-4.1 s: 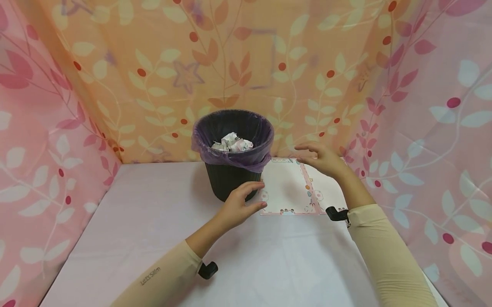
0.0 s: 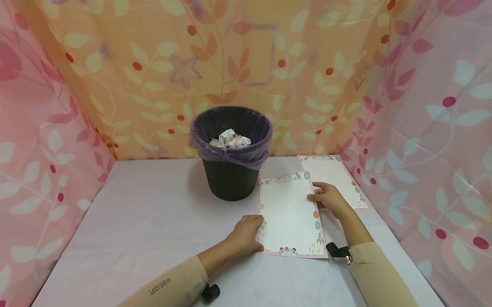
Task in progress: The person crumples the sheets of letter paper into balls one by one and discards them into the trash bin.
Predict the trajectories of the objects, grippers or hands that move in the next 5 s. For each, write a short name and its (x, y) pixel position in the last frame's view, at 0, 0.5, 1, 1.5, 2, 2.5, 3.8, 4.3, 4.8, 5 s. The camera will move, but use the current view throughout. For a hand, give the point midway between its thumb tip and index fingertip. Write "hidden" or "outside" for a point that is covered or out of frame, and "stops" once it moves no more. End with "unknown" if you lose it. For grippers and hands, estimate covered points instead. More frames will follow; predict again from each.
white letter paper with pink decorated border: (290, 214) (291, 212) (303, 205) (302, 199) (287, 191) (259, 182) (241, 190) (238, 194) (239, 185) (239, 194)
left hand: (262, 235) (263, 230) (268, 206) (269, 195) (251, 192) (222, 192) (231, 199) (222, 196) (228, 202) (232, 199)
right hand: (310, 191) (316, 201) (331, 199) (333, 194) (320, 185) (296, 176) (260, 182) (240, 200) (244, 202) (246, 206)

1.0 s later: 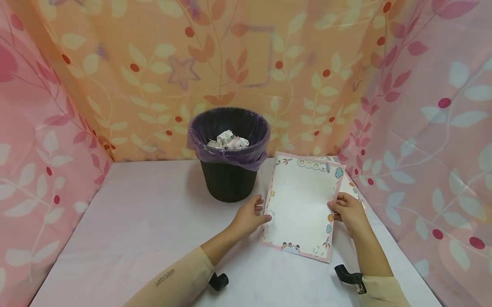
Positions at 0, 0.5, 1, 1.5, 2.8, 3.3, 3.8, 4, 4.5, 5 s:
white letter paper with pink decorated border: (301, 206) (300, 200) (285, 192) (257, 183) (239, 191) (236, 196) (238, 187) (237, 195) (233, 211) (230, 206)
left hand: (266, 207) (268, 196) (249, 193) (220, 193) (229, 200) (220, 198) (227, 203) (230, 200) (223, 201) (224, 198)
right hand: (329, 200) (331, 195) (318, 186) (294, 177) (258, 183) (238, 201) (242, 203) (245, 207) (245, 196) (233, 203)

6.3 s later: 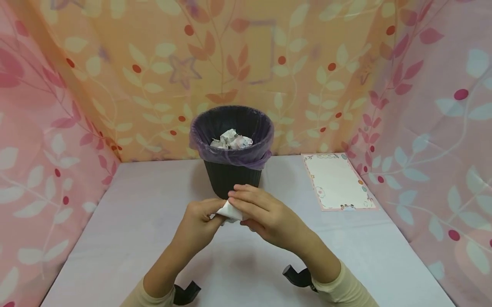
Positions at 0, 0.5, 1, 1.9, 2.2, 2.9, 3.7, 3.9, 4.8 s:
white letter paper with pink decorated border: (233, 211) (242, 208) (242, 208) (238, 211) (238, 205) (233, 208) (237, 205) (241, 197) (232, 210)
right hand: (235, 211) (248, 197) (244, 200) (236, 213) (240, 210) (236, 206) (239, 205) (245, 197) (230, 206)

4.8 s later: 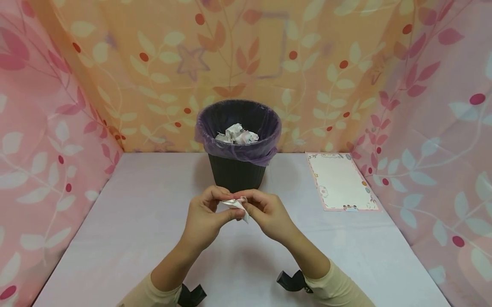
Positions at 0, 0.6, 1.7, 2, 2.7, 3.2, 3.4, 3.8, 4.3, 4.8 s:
white letter paper with pink decorated border: (238, 206) (239, 194) (239, 197) (239, 198) (231, 199) (241, 197) (242, 199) (243, 198) (240, 199) (243, 195)
left hand: (237, 208) (231, 189) (238, 200) (242, 201) (234, 202) (240, 200) (242, 202) (241, 203) (238, 204) (241, 200)
right hand: (236, 203) (241, 205) (247, 209) (247, 209) (237, 201) (244, 200) stops

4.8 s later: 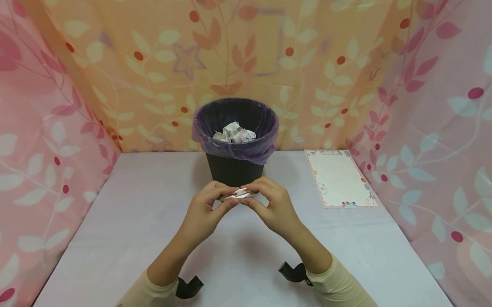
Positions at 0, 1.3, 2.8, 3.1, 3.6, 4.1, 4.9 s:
white letter paper with pink decorated border: (240, 194) (245, 196) (244, 192) (244, 191) (243, 191) (244, 189) (253, 178)
left hand: (238, 199) (245, 199) (230, 180) (214, 156) (200, 124) (202, 122) unknown
right hand: (241, 197) (246, 197) (247, 196) (248, 195) (247, 195) (247, 193) (257, 178)

